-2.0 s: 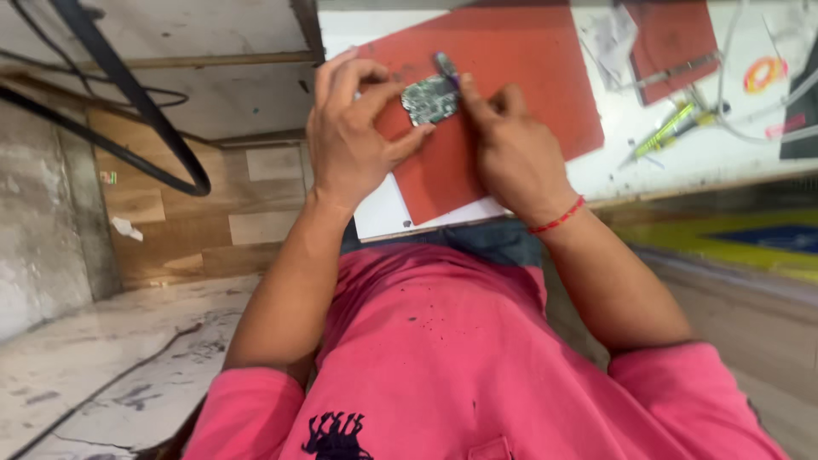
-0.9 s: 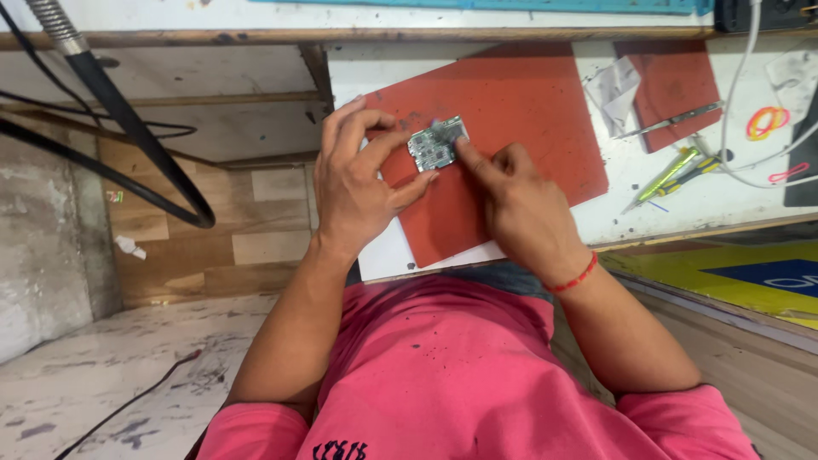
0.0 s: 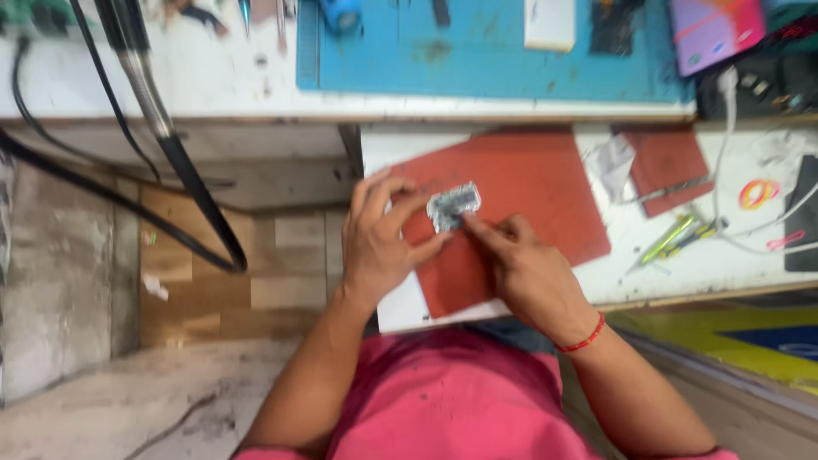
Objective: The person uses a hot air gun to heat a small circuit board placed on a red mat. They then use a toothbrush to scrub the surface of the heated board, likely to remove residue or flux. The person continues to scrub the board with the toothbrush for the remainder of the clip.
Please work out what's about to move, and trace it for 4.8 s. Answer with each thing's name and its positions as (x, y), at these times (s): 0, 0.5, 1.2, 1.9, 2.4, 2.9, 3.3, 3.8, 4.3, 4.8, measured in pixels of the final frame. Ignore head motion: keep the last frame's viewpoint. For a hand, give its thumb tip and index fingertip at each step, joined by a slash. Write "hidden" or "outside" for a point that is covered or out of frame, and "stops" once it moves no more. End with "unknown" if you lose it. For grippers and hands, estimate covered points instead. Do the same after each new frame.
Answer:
small green circuit board: (454, 207) (456, 199) (452, 203) (458, 198) (455, 199) (457, 200) (463, 192) (455, 190) (447, 193) (444, 189)
purple toothbrush: (461, 217) (458, 207) (483, 188) (465, 201) (468, 205) (466, 197) (465, 219) (480, 207) (482, 181) (486, 202)
right hand: (500, 243)/(471, 203) (504, 248)/(473, 203) (511, 248)/(485, 201) (502, 233)/(473, 193) (507, 240)/(478, 201) (507, 237)/(474, 198) (514, 246)/(474, 201) (516, 245)/(486, 206) (512, 231)/(485, 191) (530, 247)/(507, 210)

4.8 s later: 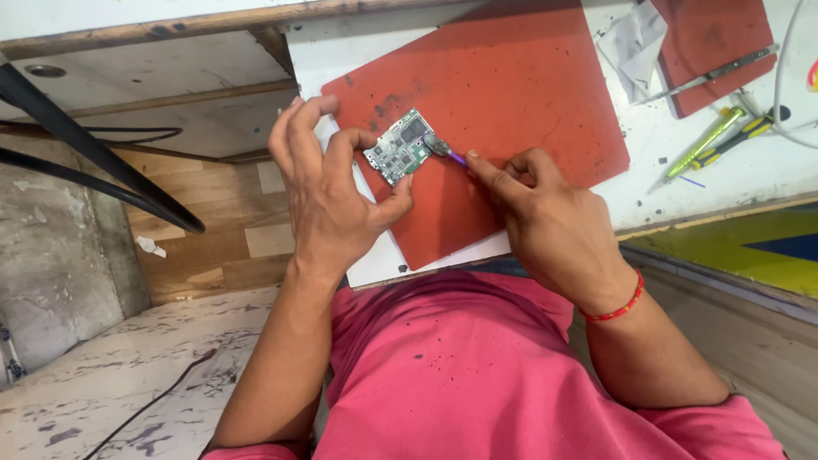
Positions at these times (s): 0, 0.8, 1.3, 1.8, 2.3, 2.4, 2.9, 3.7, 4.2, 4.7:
small green circuit board: (400, 146) (430, 145) (426, 133) (432, 132) (432, 132) (430, 143) (429, 139) stops
purple toothbrush: (454, 156) (433, 172) (425, 156) (431, 148) (433, 154) (460, 119) (441, 131) (448, 150) (450, 123) (450, 116)
left hand: (404, 180)/(370, 148) (417, 181)/(389, 144) (414, 175)/(383, 143) (421, 167)/(389, 139) (421, 166)/(390, 137) (426, 167)/(391, 138) (423, 172)/(390, 126) (417, 176)/(390, 136) (419, 169)/(393, 132) (420, 164)/(390, 135)
right hand: (511, 205)/(480, 163) (479, 208)/(433, 160) (475, 200)/(442, 162) (483, 179)/(441, 142) (485, 185)/(440, 149) (493, 164)/(463, 118) (485, 181)/(449, 142) (485, 195)/(450, 150) (485, 187)/(454, 145) (485, 169)/(442, 125)

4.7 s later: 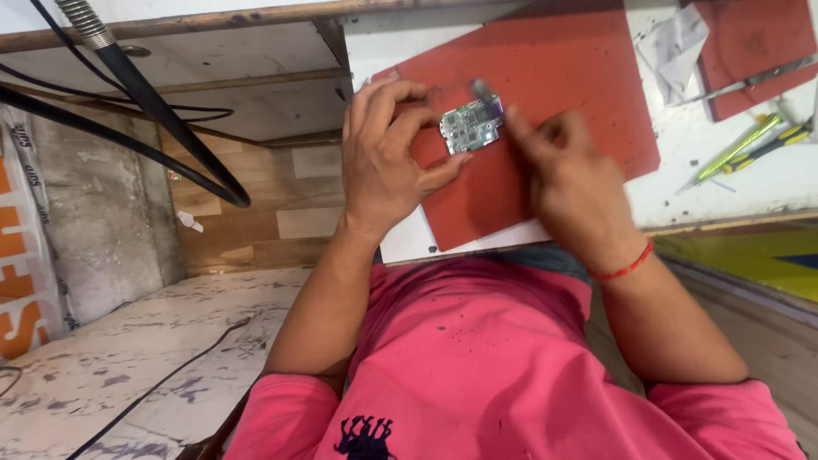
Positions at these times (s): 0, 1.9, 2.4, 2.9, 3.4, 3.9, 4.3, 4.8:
purple toothbrush: (495, 106) (508, 126) (497, 98) (498, 102) (483, 112) (475, 138) (485, 107) (496, 112)
right hand: (528, 162)/(486, 116) (553, 169)/(511, 124) (539, 164)/(500, 121) (540, 181)/(499, 134) (530, 178)/(488, 132) (530, 180)/(484, 134) (535, 175)/(494, 125) (537, 172)/(504, 121)

